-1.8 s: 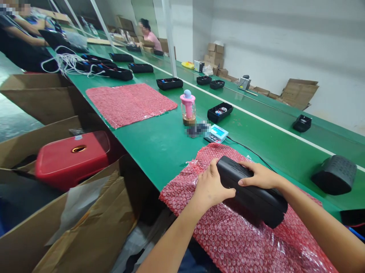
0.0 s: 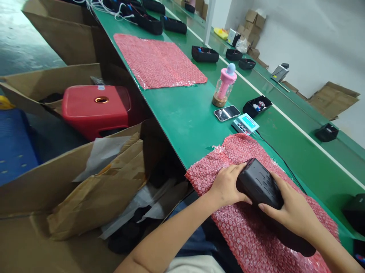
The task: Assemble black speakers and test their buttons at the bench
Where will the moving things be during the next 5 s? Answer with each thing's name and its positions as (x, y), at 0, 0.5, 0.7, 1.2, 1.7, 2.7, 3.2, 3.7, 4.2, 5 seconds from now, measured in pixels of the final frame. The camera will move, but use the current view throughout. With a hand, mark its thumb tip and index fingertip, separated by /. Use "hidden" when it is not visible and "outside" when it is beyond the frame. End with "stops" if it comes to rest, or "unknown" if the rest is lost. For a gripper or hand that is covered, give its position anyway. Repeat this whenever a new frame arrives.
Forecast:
black assembled speaker: (273, 205) (272, 205) (272, 205) (272, 205) (272, 204) (281, 202) (278, 184) (277, 183) (273, 180) (271, 178)
left hand: (253, 206)/(246, 163) (253, 207)/(247, 164) (253, 207)/(247, 163) (253, 207)/(247, 164) (253, 206)/(246, 164) (262, 208)/(275, 177) (266, 189)/(280, 165) (261, 189)/(275, 164) (261, 191)/(273, 164) (253, 185)/(271, 168)
right hand: (262, 202)/(269, 174) (263, 201)/(270, 174) (261, 200)/(269, 174) (263, 201)/(270, 174) (262, 201)/(270, 174) (290, 179)/(284, 176) (280, 204)/(283, 176) (280, 200)/(279, 180) (280, 203)/(270, 173) (281, 201)/(274, 174)

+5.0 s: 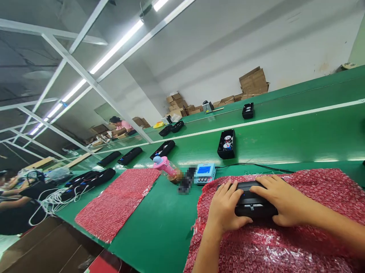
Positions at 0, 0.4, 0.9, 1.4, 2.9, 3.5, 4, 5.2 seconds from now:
black assembled speaker: (253, 200) (253, 200) (252, 199) (252, 199) (262, 203) (260, 197) stops
open black speaker housing with drivers: (227, 143) (227, 143) (227, 143) (227, 143) (227, 143) (246, 144) (244, 147) hidden
left hand: (250, 223)/(243, 192) (251, 223)/(246, 194) (251, 222)/(246, 194) (248, 223)/(247, 194) (252, 229)/(242, 199) (255, 218)/(244, 200) (251, 207)/(243, 200) (255, 223)/(243, 196)
right hand: (279, 215)/(251, 194) (280, 215)/(257, 199) (279, 213)/(259, 201) (277, 214)/(258, 199) (258, 176)/(255, 177) (249, 145)/(251, 143) (236, 149)/(240, 146) unknown

